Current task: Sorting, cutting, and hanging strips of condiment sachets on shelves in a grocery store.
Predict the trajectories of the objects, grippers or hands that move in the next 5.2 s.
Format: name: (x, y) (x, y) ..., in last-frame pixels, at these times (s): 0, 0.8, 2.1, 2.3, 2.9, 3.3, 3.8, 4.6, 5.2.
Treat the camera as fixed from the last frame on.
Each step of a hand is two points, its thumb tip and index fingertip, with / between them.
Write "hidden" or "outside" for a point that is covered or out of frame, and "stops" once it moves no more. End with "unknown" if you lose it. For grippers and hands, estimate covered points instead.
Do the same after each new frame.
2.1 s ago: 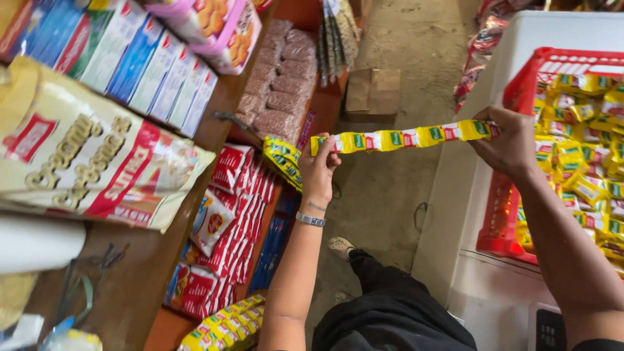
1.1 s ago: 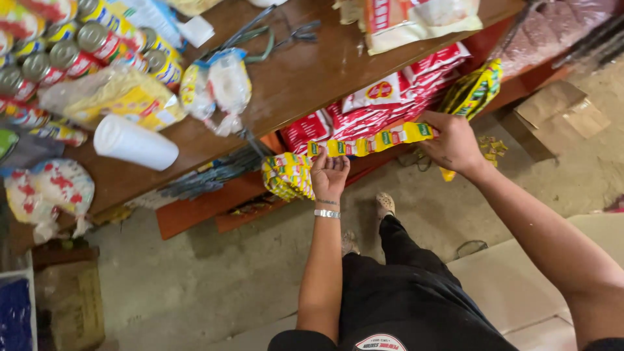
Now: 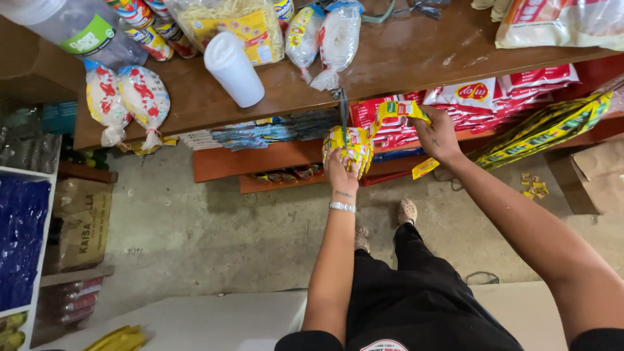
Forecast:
yellow Knorr sachet strip: (390, 111) (337, 139) (340, 147) (341, 144) hidden hidden hidden hidden hidden
left hand: (340, 150)/(335, 149) (266, 146)/(268, 145) (332, 158)/(328, 145) (332, 156)/(327, 140) (393, 143)/(391, 135) outside outside outside outside
right hand: (416, 119)/(411, 117) (373, 146)/(375, 127) (348, 161)/(350, 146) (349, 160)/(350, 145) (434, 138)/(436, 128) outside outside outside outside

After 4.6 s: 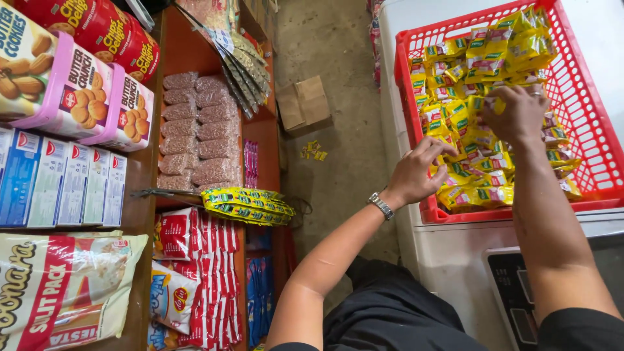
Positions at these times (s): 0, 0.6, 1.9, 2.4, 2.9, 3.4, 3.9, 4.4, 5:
yellow Knorr sachet strip: (486, 109) (470, 134) (329, 167) (224, 255) outside outside outside outside outside
left hand: (445, 166)/(453, 153) (408, 141)/(407, 155) (264, 194)/(273, 191) (187, 295)/(198, 282) outside outside outside outside outside
right hand: (485, 106)/(491, 99) (406, 158)/(404, 136) (363, 160)/(363, 147) (247, 247)/(237, 232) outside/(175, 348) outside/(178, 348) outside outside/(178, 349) outside/(188, 345)

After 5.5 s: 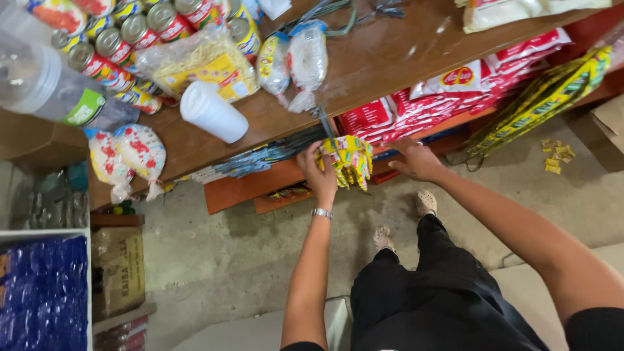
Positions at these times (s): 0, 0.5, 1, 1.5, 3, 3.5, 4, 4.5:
yellow Knorr sachet strip: hidden hidden hidden hidden outside outside outside (534, 273)
left hand: (329, 151)/(324, 143) (512, 142)/(510, 139) outside outside outside outside outside (392, 206)/(395, 201)
right hand: (390, 165)/(387, 142) (574, 154)/(581, 133) outside outside outside outside outside (511, 293)/(528, 270)

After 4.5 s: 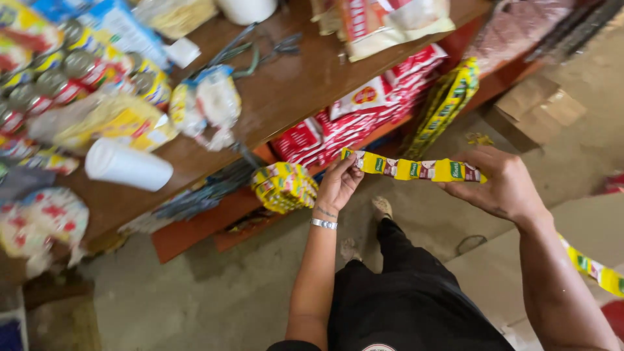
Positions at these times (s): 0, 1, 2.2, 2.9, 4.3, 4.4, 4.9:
yellow Knorr sachet strip: (464, 172) (314, 151) (289, 131) (265, 165) (287, 163) (286, 163) (254, 163)
left hand: (351, 157)/(353, 154) (258, 174)/(255, 173) (254, 161)/(253, 160) (209, 204)/(211, 204) (268, 167)/(262, 152) (266, 169)/(259, 154) (230, 182)/(223, 174)
right hand: (447, 183)/(455, 161) (295, 159)/(300, 140) (269, 138)/(271, 130) (272, 165)/(270, 152) (305, 180)/(307, 175) (307, 170)/(307, 166) (269, 160)/(265, 151)

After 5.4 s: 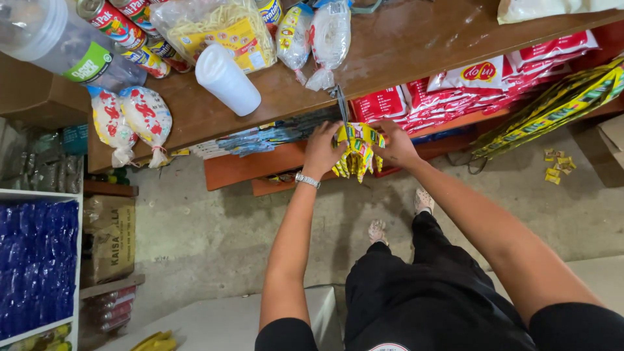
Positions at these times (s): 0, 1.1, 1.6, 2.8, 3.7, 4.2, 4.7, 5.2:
green plastic string loop: (367, 8) (367, 8) (367, 8) (375, 70) outside outside outside outside
left hand: (345, 143)/(341, 122) (333, 148)/(327, 132) (339, 156)/(326, 142) (362, 80)/(361, 64) outside outside outside outside
right hand: (371, 147)/(370, 125) (358, 145)/(357, 135) (395, 162)/(395, 148) outside outside outside outside outside

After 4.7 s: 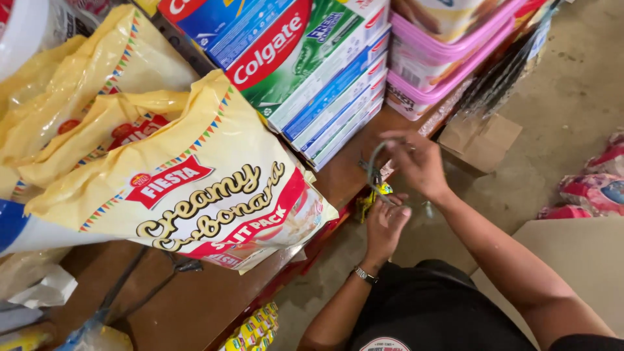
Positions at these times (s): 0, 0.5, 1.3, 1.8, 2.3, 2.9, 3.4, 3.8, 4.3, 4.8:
green plastic string loop: (384, 171) (384, 146) (349, 140) (379, 138) (431, 197) stops
left hand: (404, 209)/(398, 202) (359, 156)/(346, 141) (341, 125)/(318, 105) (385, 162)/(374, 149) (573, 275)/(583, 270) outside outside outside outside (507, 273)/(496, 277)
right hand: (392, 147)/(385, 137) (434, 155)/(437, 145) (375, 171)/(377, 176) (409, 167)/(385, 159) (604, 259)/(582, 237) outside outside outside outside (528, 326)/(532, 283)

